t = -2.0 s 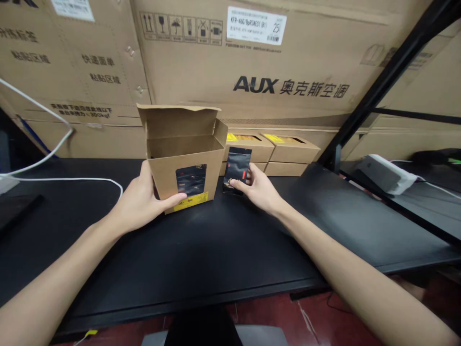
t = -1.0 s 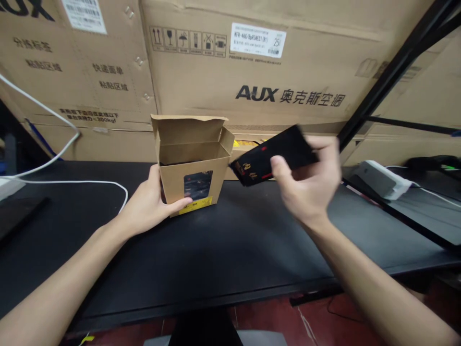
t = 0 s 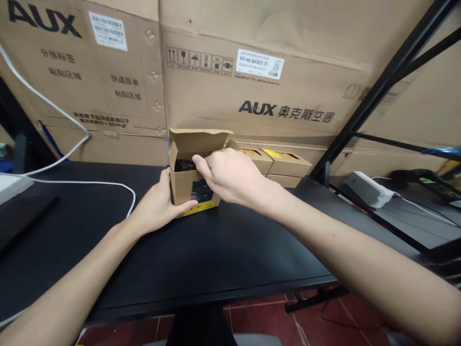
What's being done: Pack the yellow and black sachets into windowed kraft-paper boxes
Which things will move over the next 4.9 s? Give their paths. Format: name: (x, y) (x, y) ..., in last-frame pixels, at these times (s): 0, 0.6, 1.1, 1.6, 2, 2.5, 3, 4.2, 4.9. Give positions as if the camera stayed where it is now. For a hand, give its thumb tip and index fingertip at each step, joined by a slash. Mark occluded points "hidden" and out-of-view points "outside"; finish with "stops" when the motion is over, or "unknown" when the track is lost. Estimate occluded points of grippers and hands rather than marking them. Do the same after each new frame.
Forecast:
windowed kraft-paper box with yellow label: (193, 183) (200, 180) (207, 186) (223, 190) (228, 197) (227, 197) (225, 197) (221, 196) (212, 186)
black sachet: (186, 165) (186, 164) (199, 174) hidden hidden hidden hidden hidden hidden
bunch of black sachets: (202, 190) (204, 189) (210, 202) (222, 201) (228, 208) (227, 208) (225, 207) (222, 204) (208, 182)
left hand: (197, 199)/(180, 171) (198, 200)/(181, 171) (203, 191)/(178, 151) (208, 165)/(203, 161) (216, 180)/(196, 167) (207, 178)/(201, 161) (204, 175)/(211, 167) (211, 186)/(214, 169) (197, 175)/(183, 162)
right hand: (193, 160)/(203, 173) (242, 173)/(248, 156) (226, 185)/(231, 156) (240, 180)/(240, 167) (245, 185)/(255, 153) (256, 179)/(248, 170) (253, 179)/(243, 173) (232, 186)/(239, 167) (228, 181)/(233, 157)

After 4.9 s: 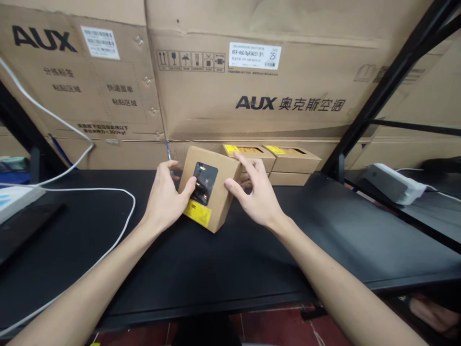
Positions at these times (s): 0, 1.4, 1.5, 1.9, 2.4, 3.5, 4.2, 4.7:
windowed kraft-paper box with yellow label: (208, 187) (199, 179) (199, 175) (199, 171) stops
bunch of black sachets: (204, 184) (200, 171) (200, 167) (202, 163) stops
left hand: (193, 178)/(178, 164) (187, 190)/(185, 188) (190, 192)/(188, 184) (197, 197)/(192, 181) (196, 192)/(195, 181) (207, 214)/(205, 201) (206, 213)/(206, 203) (125, 172)/(100, 179)
right hand: (222, 182)/(228, 156) (217, 200)/(218, 204) (216, 201)/(217, 205) (215, 203)/(216, 205) (224, 203)/(226, 198) stops

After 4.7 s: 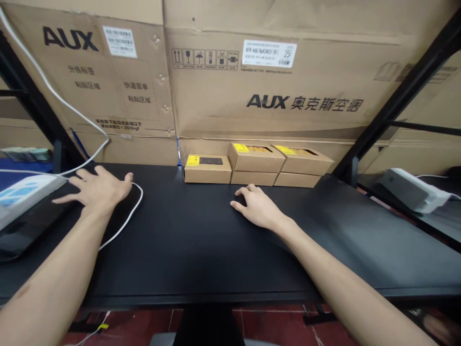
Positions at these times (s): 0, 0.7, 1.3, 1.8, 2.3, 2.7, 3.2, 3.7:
left hand: (137, 166)/(115, 172) (195, 195)/(192, 191) (193, 196)/(191, 192) (129, 180)/(120, 177) unknown

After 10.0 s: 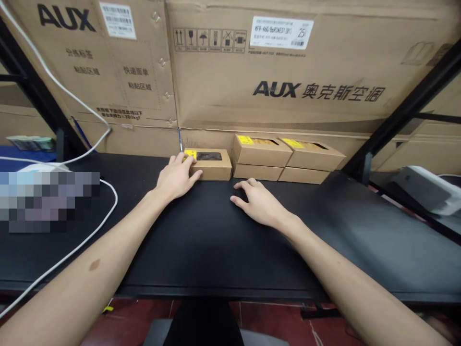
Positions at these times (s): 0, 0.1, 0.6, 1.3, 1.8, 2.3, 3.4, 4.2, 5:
windowed kraft-paper box with yellow label: (208, 164) (206, 167) (205, 173) (205, 177) (208, 176) (209, 174) (224, 174) (229, 172) (228, 175)
bunch of black sachets: (209, 156) (207, 159) (209, 166) (207, 178) (212, 181) (212, 181) (226, 181) stops
left hand: (201, 171)/(197, 165) (199, 168)/(193, 168) (198, 172)/(186, 165) (202, 170)/(189, 157) (205, 175)/(193, 157) (203, 173)/(190, 156) (205, 186)/(190, 169) (205, 182)/(200, 164) (204, 183)/(197, 170)
right hand: (233, 197)/(234, 188) (231, 194)/(233, 182) (232, 179)/(230, 175) (234, 180)/(240, 170) (239, 183)/(244, 158) (254, 173)/(262, 150) (242, 177)/(251, 161) (243, 177)/(246, 173) (244, 175)/(245, 165)

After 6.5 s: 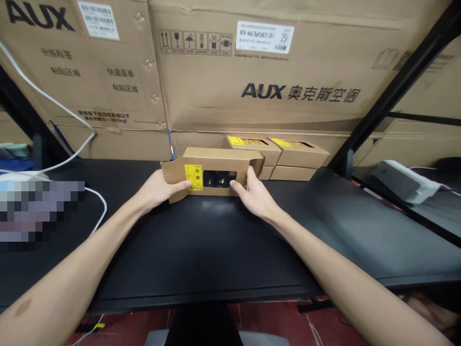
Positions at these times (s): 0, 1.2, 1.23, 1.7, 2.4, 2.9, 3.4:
windowed kraft-paper box with yellow label: (218, 173) (219, 174) (220, 173) (251, 145) (269, 121) (290, 77) (200, 152)
bunch of black sachets: (219, 179) (223, 180) (224, 178) (245, 153) (238, 193) stops
left hand: (195, 184)/(189, 173) (196, 173)/(187, 146) (196, 172)/(187, 146) (214, 180)/(211, 162) (217, 194)/(217, 182) (218, 193)/(216, 182) (175, 150)/(180, 147)
right hand: (233, 180)/(235, 170) (238, 169)/(241, 172) (239, 168)/(243, 172) (252, 122)/(278, 117) (266, 100)/(271, 97) (295, 56)/(302, 43) (216, 142)/(222, 131)

